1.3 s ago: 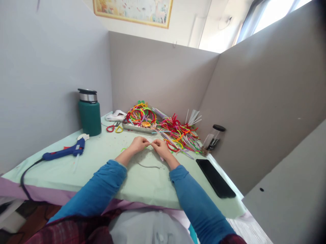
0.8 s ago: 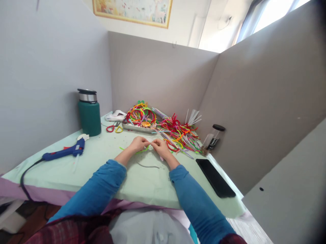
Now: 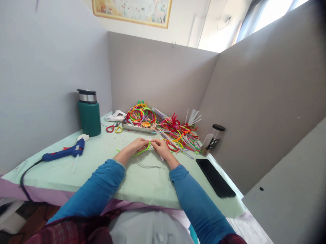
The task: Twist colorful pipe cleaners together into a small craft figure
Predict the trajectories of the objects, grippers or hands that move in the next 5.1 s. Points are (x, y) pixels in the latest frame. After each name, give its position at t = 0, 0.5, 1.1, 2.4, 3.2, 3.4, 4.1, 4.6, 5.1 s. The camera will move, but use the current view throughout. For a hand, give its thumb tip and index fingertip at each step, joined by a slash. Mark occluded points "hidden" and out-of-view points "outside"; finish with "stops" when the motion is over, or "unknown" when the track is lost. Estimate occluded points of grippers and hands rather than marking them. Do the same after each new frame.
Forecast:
lime green pipe cleaner: (143, 151) (143, 151) (144, 150) (144, 147) (140, 136) (140, 135) (140, 136) (136, 136) (135, 135)
left hand: (153, 140)/(148, 146) (153, 142)/(147, 147) (149, 146)/(148, 148) (151, 142)/(148, 144) (150, 145)/(148, 146) (150, 144)/(148, 147) stops

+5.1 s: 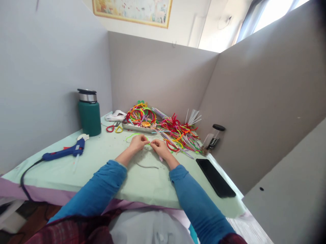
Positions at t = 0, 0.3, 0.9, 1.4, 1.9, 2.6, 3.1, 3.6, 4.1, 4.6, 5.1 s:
lime green pipe cleaner: (135, 135) (138, 134) (135, 137) (132, 138) (131, 138) (127, 143) (127, 143) (127, 141) (131, 141) (148, 147) (149, 148)

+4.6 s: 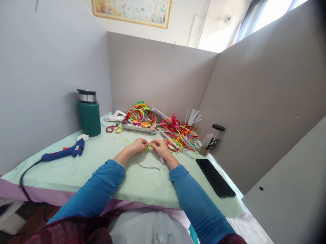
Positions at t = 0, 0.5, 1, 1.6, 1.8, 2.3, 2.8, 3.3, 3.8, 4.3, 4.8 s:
lime green pipe cleaner: (148, 147) (149, 148) (148, 149) (142, 147) (143, 148) (143, 146) (142, 147) (142, 147) stops
left hand: (150, 148)/(148, 148) (149, 148)/(148, 148) (151, 147)/(148, 147) (156, 143)/(148, 148) (155, 145)/(148, 148) (152, 143)/(150, 145) stops

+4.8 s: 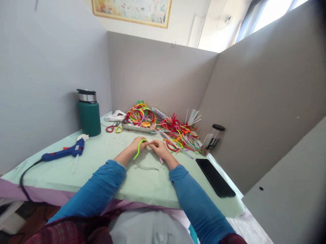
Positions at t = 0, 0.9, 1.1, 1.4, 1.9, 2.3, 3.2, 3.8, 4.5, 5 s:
lime green pipe cleaner: (139, 146) (138, 142) (138, 137) (141, 134) (139, 135) (133, 139) (128, 144) (143, 152) stops

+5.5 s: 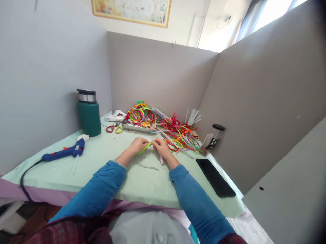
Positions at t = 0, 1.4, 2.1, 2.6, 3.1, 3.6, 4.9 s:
lime green pipe cleaner: (145, 148) (136, 139) (131, 141) (133, 138) (130, 143) (129, 145) (147, 150)
left hand: (151, 144)/(148, 149) (151, 144)/(148, 148) (151, 144)/(149, 149) (150, 143)/(150, 143) (149, 144)/(151, 143) (149, 145)/(151, 144) (153, 142)/(148, 148)

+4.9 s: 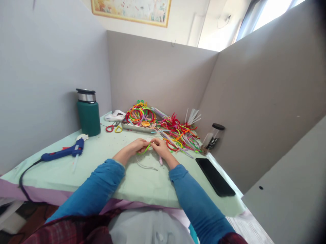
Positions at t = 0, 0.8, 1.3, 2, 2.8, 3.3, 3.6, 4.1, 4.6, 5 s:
lime green pipe cleaner: (146, 149) (144, 151) (144, 154) (144, 147) (142, 134) (142, 138) (142, 137) (140, 136) (143, 133) hidden

